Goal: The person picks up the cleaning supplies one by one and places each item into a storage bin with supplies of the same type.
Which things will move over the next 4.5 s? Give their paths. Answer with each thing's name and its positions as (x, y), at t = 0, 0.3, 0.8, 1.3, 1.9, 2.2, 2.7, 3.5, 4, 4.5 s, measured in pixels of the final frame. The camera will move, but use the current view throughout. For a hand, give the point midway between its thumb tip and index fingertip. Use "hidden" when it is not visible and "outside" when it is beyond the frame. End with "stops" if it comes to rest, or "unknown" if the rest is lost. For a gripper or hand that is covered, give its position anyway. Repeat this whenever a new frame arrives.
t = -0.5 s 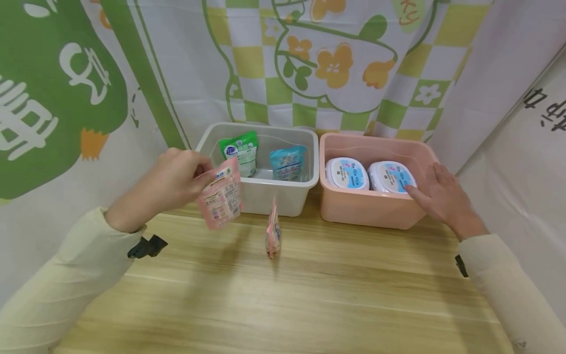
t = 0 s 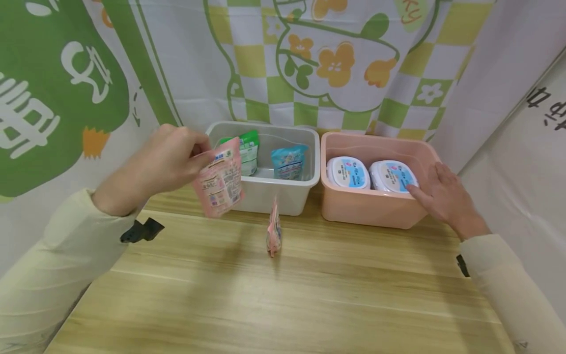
pink refill pouch with printed text label: (219, 179) (218, 168) (217, 150) (220, 132) (226, 122) (230, 128) (234, 136) (235, 151) (235, 157) (236, 160)
left hand: (206, 162) (203, 150) (203, 128) (206, 106) (214, 97) (218, 105) (222, 116) (222, 135) (223, 144) (224, 150)

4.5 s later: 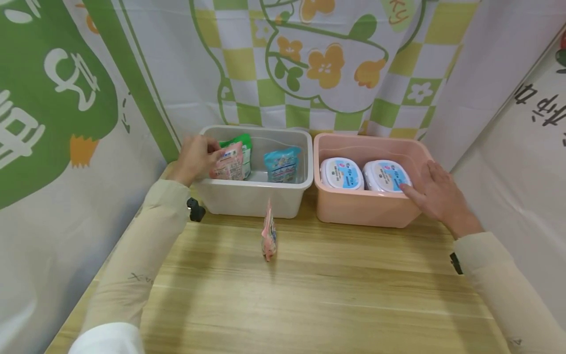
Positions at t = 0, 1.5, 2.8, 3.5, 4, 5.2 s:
left hand: (216, 154) (217, 161) (208, 153) (222, 166) (242, 184) (259, 220)

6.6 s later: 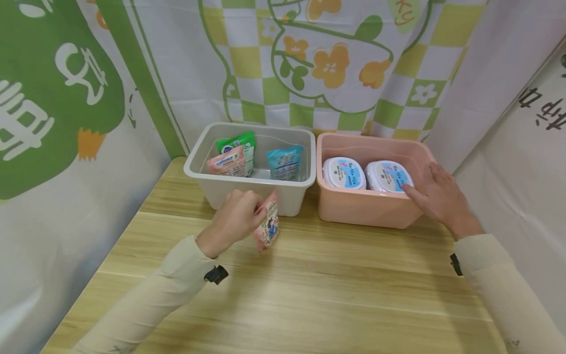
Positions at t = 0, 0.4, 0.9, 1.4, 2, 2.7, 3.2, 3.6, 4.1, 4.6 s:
pink detergent pouch with blue figure illustration: (267, 221) (264, 220) (261, 215) (258, 207) (255, 193) (248, 170) (242, 149) (248, 142) (260, 140) (270, 150)
left hand: (257, 212) (253, 209) (252, 202) (249, 193) (245, 177) (236, 150) (232, 129) (236, 118) (250, 116) (262, 129)

